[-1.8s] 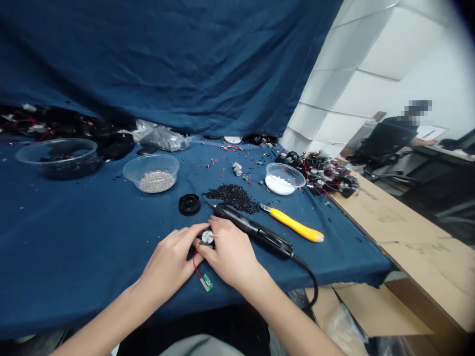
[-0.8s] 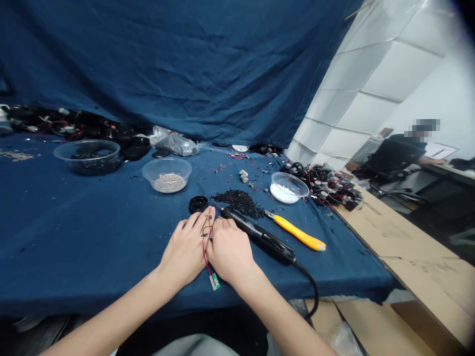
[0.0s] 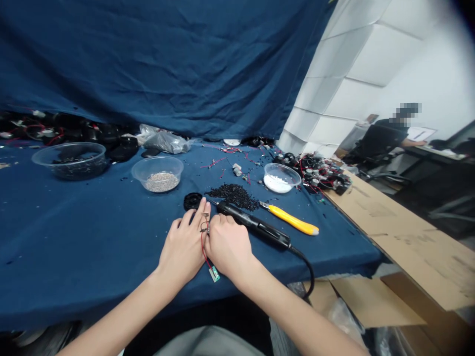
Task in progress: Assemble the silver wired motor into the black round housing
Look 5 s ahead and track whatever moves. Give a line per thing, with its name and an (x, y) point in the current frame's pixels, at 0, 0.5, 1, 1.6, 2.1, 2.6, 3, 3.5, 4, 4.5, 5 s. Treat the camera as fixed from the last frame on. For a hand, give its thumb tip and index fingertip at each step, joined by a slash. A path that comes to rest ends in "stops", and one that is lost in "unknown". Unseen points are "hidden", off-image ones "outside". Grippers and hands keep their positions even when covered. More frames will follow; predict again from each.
silver motor with wires: (207, 231) (209, 230) (208, 229) (213, 231) (203, 231) (216, 256) (217, 259) (188, 239) (179, 235) (185, 244) (181, 236)
left hand: (203, 232)/(210, 208) (203, 233)/(208, 206) (203, 232)/(207, 205) (207, 233)/(210, 209) (200, 238)/(205, 212) (204, 249)/(215, 241) (210, 254)/(218, 244) (192, 246)/(191, 234) (169, 234)/(178, 225) (188, 256)/(189, 237) (182, 232)/(190, 224)
right hand: (212, 230)/(215, 229) (210, 231)/(214, 228) (211, 232)/(213, 227) (212, 229)/(212, 221) (202, 234)/(206, 228) (203, 262)/(197, 228) (205, 267)/(199, 231) (232, 247)/(224, 235) (248, 212)/(244, 203) (244, 214)/(242, 210) (241, 213)/(241, 212)

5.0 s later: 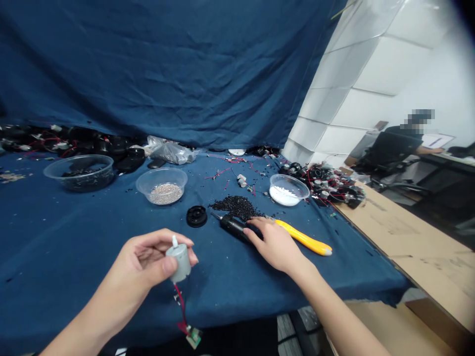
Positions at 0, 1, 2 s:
silver motor with wires: (179, 262) (182, 204) (179, 203)
black round housing: (196, 216) (196, 216) (196, 204)
left hand: (180, 258)/(189, 246) (190, 207)/(192, 198) (181, 204)/(179, 197)
right hand: (246, 228)/(246, 226) (201, 213)/(201, 193) (190, 214)/(195, 182)

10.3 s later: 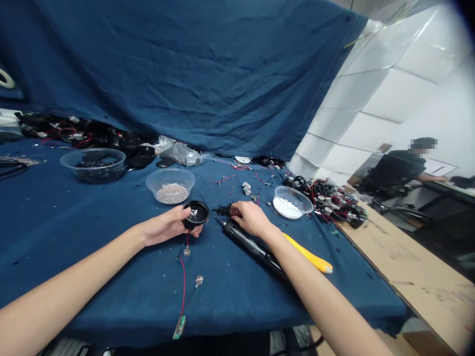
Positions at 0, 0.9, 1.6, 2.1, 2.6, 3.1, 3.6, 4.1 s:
silver motor with wires: (194, 216) (200, 225) (192, 215) (193, 216) (193, 218) (193, 218) (197, 230) (199, 234)
black round housing: (195, 214) (201, 223) (193, 212) (195, 213) (195, 216) (195, 216) (197, 229) (201, 232)
black electric screwdriver: (258, 252) (258, 252) (258, 252) (258, 252) (258, 252) (258, 252) (250, 247) (250, 267)
left hand: (193, 211)/(202, 222) (202, 230)/(206, 224) (196, 217)/(202, 215) (198, 219)/(202, 218) (198, 222)/(202, 219) (198, 225)/(203, 217) (206, 247)/(209, 225) (212, 254)/(213, 226)
right hand: (230, 217)/(234, 216) (227, 215)/(220, 213) (208, 215)/(213, 217) (209, 214)/(214, 218) (209, 214)/(214, 218) (217, 213)/(215, 214) (261, 259)/(258, 240) (275, 299)/(267, 263)

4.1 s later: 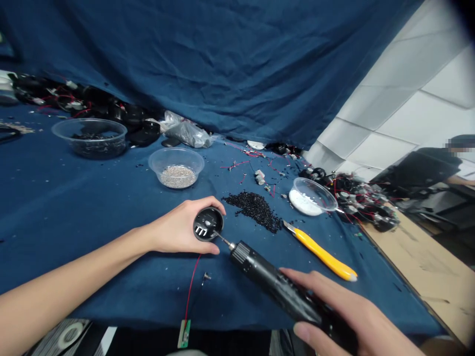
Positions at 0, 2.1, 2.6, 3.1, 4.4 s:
silver motor with wires: (206, 226) (207, 234) (207, 236) (206, 223) (206, 223)
black round housing: (208, 224) (209, 234) (208, 236) (207, 223) (207, 223)
black electric screwdriver: (286, 293) hidden hidden (302, 262) (300, 250)
left hand: (220, 251)/(222, 219) (215, 254)/(221, 236) (214, 255)/(222, 237) (216, 241)/(218, 223) (218, 241)/(218, 222)

